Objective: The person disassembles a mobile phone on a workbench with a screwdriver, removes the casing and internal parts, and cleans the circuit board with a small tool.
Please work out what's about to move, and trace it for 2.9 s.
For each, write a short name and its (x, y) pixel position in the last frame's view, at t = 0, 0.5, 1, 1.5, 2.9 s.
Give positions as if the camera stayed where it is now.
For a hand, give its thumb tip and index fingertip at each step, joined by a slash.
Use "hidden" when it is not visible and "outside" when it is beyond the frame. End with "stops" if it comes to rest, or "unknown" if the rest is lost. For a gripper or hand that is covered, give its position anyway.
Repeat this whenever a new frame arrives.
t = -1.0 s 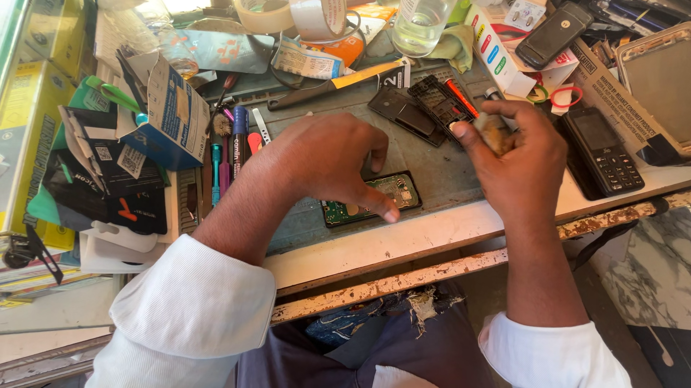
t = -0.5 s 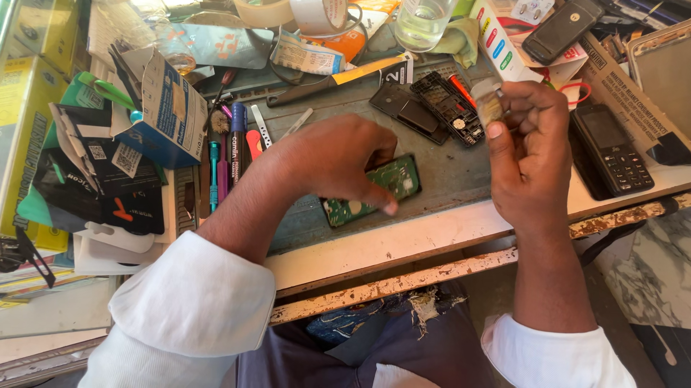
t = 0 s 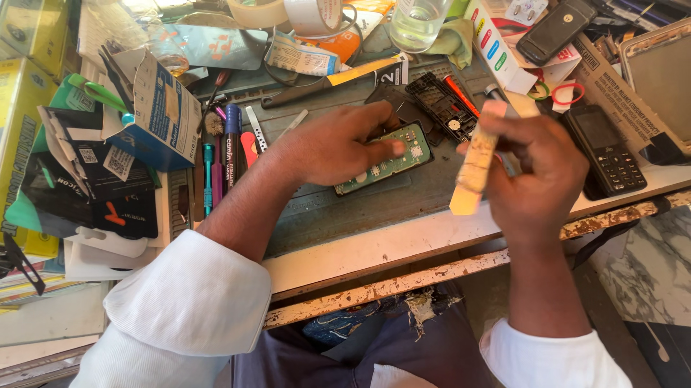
phone body with green circuit board: (382, 158) (399, 154) (405, 158) (410, 158) (406, 166)
tape-wrapped metal pry tool: (476, 162) (512, 146) (487, 155) (504, 139) (484, 170)
left hand: (403, 155)/(387, 132) (404, 183)/(403, 124) (406, 188)/(407, 128) (410, 187)/(411, 128) (408, 194)/(404, 147)
right hand: (481, 139)/(487, 122) (462, 148)/(472, 136) (445, 154)/(453, 145) (464, 143)/(463, 137) (441, 159)/(454, 153)

